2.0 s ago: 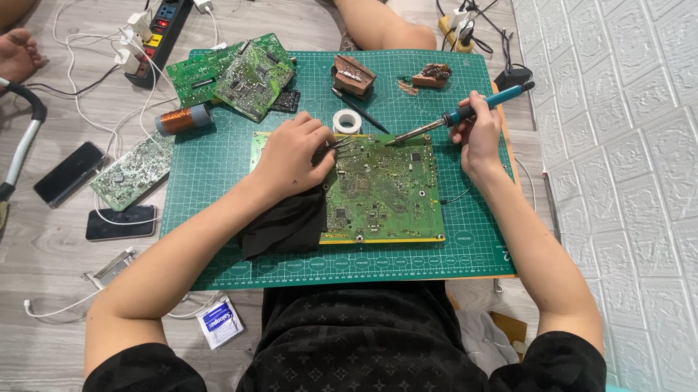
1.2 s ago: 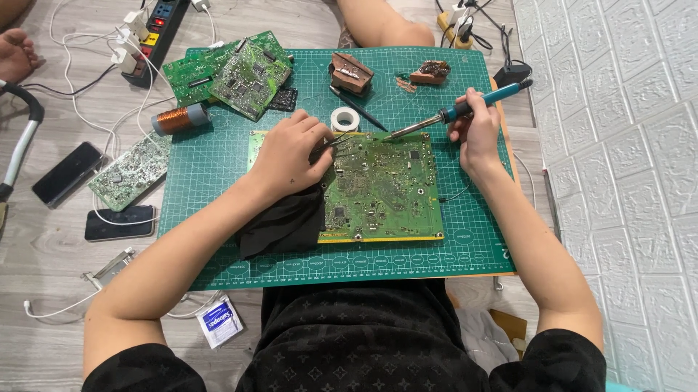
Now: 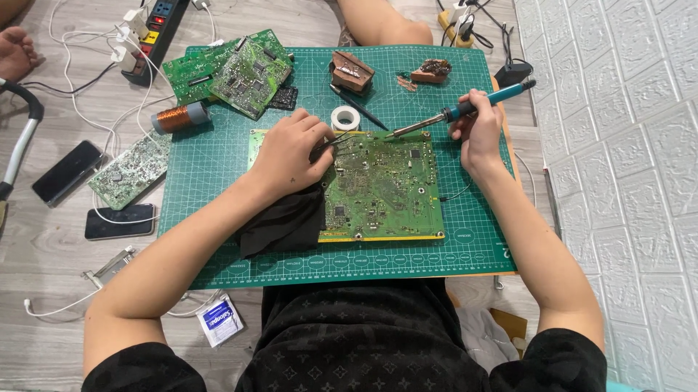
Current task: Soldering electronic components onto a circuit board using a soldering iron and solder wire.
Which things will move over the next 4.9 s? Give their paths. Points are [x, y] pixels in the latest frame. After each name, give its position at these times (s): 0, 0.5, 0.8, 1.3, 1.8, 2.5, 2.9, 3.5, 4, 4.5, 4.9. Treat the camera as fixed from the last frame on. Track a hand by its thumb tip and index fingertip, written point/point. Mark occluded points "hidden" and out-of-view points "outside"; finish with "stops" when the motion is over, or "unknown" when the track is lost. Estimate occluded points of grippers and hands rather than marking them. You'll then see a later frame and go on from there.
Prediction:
teal-handled soldering iron: [460, 110] [448, 96] [444, 99] stops
right hand: [476, 89]/[463, 102] [468, 92]/[450, 82] [461, 94]/[444, 84] [458, 96]/[442, 84] [455, 98]/[442, 85] [456, 99]/[444, 85] [451, 102]/[452, 98] stops

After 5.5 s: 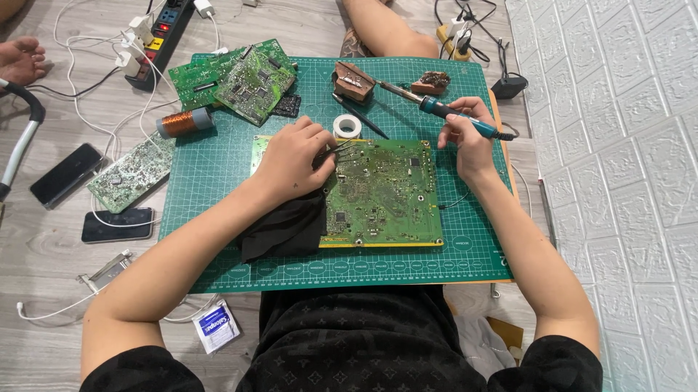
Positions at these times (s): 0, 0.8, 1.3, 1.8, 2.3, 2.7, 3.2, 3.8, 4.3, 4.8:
right hand: [451, 114]/[453, 107] [465, 105]/[463, 104] [465, 100]/[451, 94] [463, 100]/[449, 94] [477, 97]/[462, 92] [467, 101]/[454, 94] [465, 100]/[452, 93] [465, 100]/[453, 92] [460, 102]/[451, 94] [460, 102]/[456, 91]

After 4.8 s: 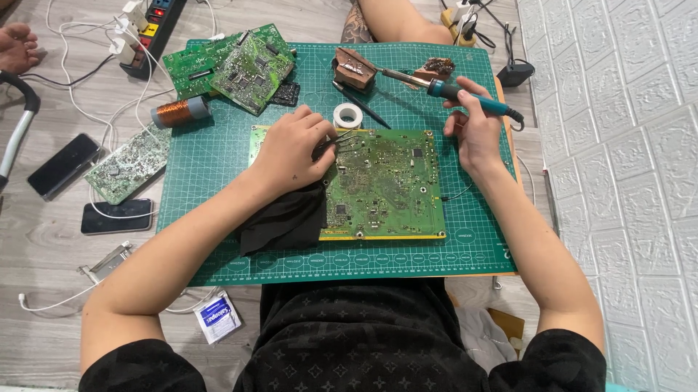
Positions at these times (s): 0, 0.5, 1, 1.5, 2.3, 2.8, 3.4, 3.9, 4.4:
teal-handled soldering iron: [449, 91] [451, 91] [449, 90] [450, 92] [461, 118] [457, 118] [456, 118] [456, 116] [451, 115]
right hand: [465, 90]/[461, 78] [471, 87]/[465, 80] [468, 86]/[462, 80] [468, 86]/[461, 82] [490, 83]/[470, 100] [484, 84]/[467, 102] stops

